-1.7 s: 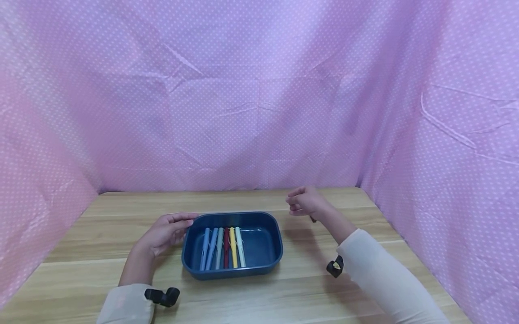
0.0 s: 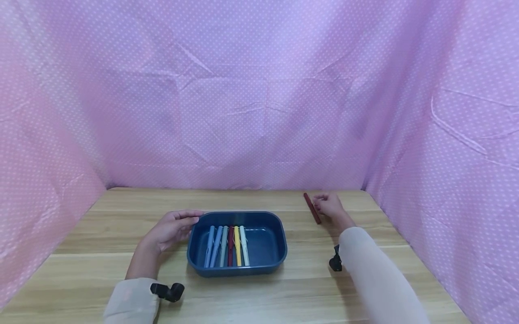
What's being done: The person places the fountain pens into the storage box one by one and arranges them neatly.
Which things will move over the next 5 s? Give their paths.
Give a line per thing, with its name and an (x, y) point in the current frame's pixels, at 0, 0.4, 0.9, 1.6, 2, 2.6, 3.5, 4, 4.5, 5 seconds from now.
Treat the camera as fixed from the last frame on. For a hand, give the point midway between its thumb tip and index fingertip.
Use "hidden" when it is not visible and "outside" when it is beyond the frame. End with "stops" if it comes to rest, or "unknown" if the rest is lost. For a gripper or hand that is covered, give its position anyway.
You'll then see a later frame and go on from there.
dark red fountain pen: (312, 208) (312, 208) (313, 209) (313, 209) (314, 207) (315, 206) (312, 209) (307, 211) (304, 213) (297, 216)
right hand: (313, 201) (310, 205) (308, 207) (308, 207) (309, 206) (310, 205) (306, 207) (302, 209) (298, 211) (289, 215)

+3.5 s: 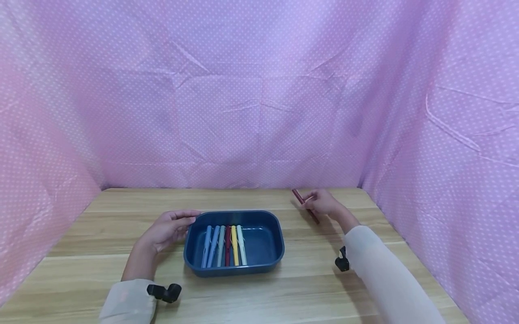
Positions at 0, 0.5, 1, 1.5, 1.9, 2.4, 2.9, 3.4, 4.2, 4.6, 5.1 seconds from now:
dark red fountain pen: (306, 206) (301, 208) (297, 210) (289, 212) (281, 215) (269, 223) (256, 228) (249, 236) (247, 240) stops
right hand: (302, 204) (298, 207) (293, 209) (284, 212) (276, 216) (263, 222) (250, 226) (243, 234) (242, 241) stops

